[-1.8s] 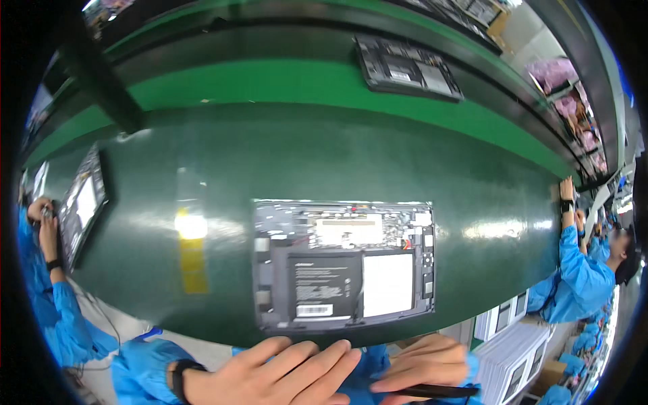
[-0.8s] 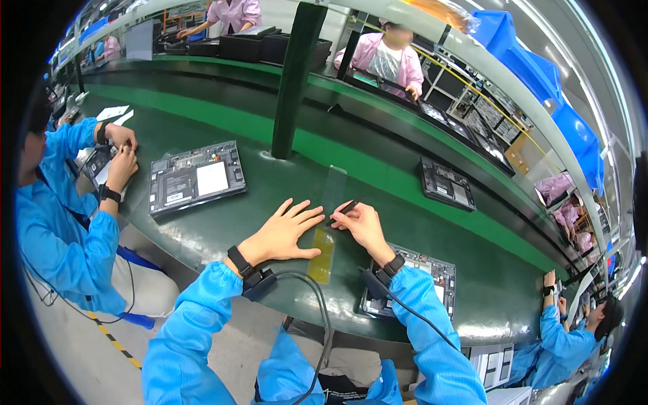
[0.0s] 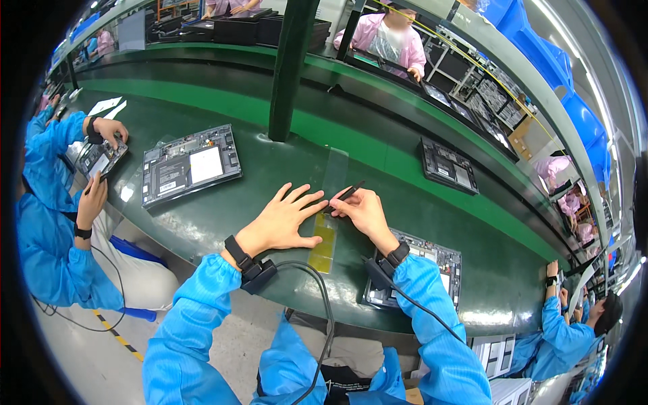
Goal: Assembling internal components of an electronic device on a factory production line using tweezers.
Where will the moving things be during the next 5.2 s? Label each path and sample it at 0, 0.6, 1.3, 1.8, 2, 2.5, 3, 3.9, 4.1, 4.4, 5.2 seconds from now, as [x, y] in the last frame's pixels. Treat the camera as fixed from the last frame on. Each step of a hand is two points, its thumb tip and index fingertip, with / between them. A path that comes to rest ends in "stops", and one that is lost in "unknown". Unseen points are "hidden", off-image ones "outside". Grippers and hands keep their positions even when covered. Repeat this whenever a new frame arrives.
black tweezers: [343, 197] [393, 194] [455, 301] [450, 297] [448, 297] [456, 298] [443, 228] [355, 213] [354, 214] [356, 213] [477, 261]
small yellow tape piece: [325, 214] hidden hidden [427, 285] [427, 284] hidden hidden hidden hidden hidden hidden
small yellow tape piece: hidden hidden hidden hidden hidden hidden hidden [336, 228] [336, 228] [337, 229] [459, 271]
right hand: [334, 200]/[334, 200] [381, 192]/[379, 191] [453, 291]/[448, 292] [447, 285]/[443, 288] [444, 286]/[441, 288] [450, 286]/[447, 290] [442, 223]/[437, 219] [347, 215]/[348, 214] [346, 216]/[348, 215] [348, 214]/[348, 213] [476, 258]/[471, 260]

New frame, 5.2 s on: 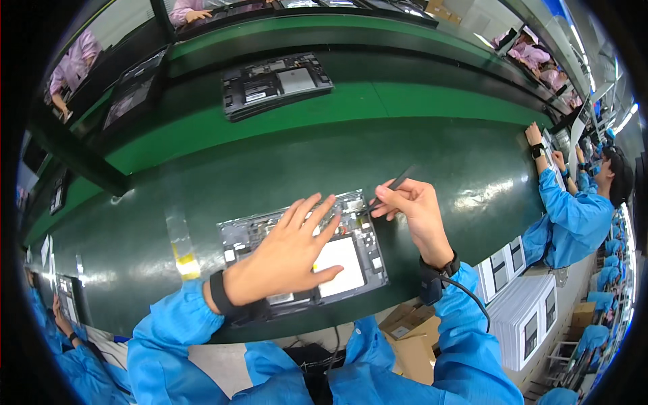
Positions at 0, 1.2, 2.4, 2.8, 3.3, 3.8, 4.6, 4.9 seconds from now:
black tweezers: [388, 189] [355, 189] [353, 190] [360, 177] [374, 213] [369, 214] [408, 208] [387, 221]
small yellow tape piece: [361, 218] [342, 228] [340, 229] [339, 224] [339, 224] [339, 224] hidden hidden
left hand: [335, 267]/[338, 219] [338, 283]/[334, 255] [335, 272]/[336, 256] [337, 281]/[338, 260] [330, 271]/[335, 258] [330, 263]/[341, 245] [245, 227]/[223, 200] [234, 248]/[251, 250]
right hand: [382, 187]/[379, 190] [342, 198]/[346, 202] [340, 202]/[343, 203] [348, 188]/[349, 187] [357, 227]/[353, 219] [358, 224]/[353, 215] [392, 220]/[391, 217] [369, 234]/[377, 234]

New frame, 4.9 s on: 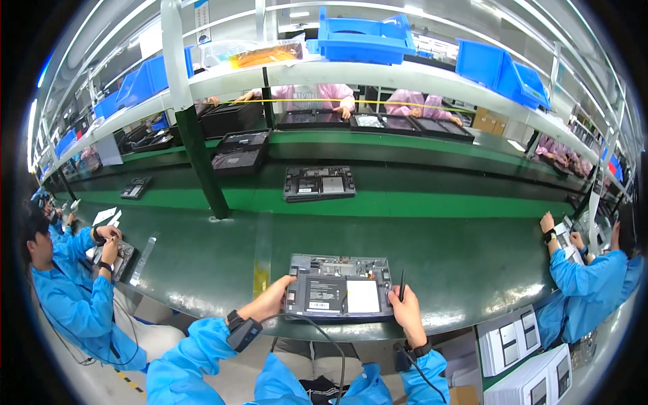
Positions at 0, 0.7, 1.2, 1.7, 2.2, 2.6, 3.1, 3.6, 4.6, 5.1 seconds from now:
black tweezers: [402, 286] [364, 188] [384, 217] [411, 258] [448, 274] [356, 288] [367, 299] [361, 304] [356, 301] [357, 300]
open tablet chassis with battery: [340, 287] [179, 264] [173, 254] stops
open tablet chassis with battery: [319, 183] [319, 183] [306, 183] [343, 259] [331, 290] stops
left hand: [293, 277]/[303, 286] [142, 270]/[151, 268] [161, 275]/[159, 267] [254, 301]/[253, 286] [279, 317]/[275, 296] [325, 321]/[332, 296] [326, 309]/[331, 296] [324, 310]/[329, 301] [326, 310]/[330, 301] [325, 319]/[332, 308]
right hand: [388, 293]/[394, 295] [353, 188]/[359, 196] [335, 180]/[337, 178] [393, 262]/[391, 263] [455, 251]/[437, 242] [354, 305]/[353, 290] [347, 304]/[358, 292] [348, 311]/[356, 301] [351, 300]/[346, 299] [351, 301]/[350, 299]

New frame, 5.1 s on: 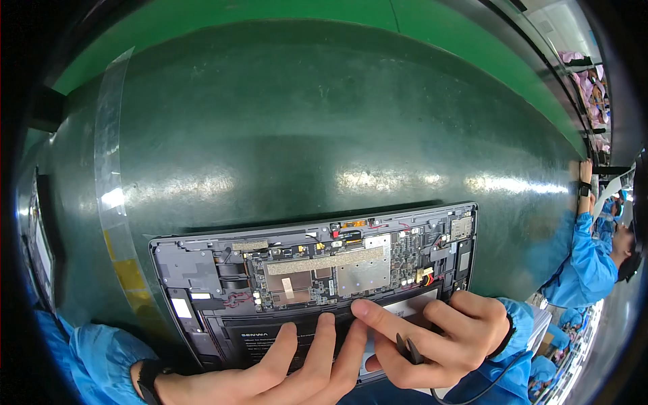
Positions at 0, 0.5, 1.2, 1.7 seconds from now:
right hand: [386, 335]/[389, 341] [362, 346]/[387, 341] [369, 354]/[398, 342] [364, 358]/[389, 342]

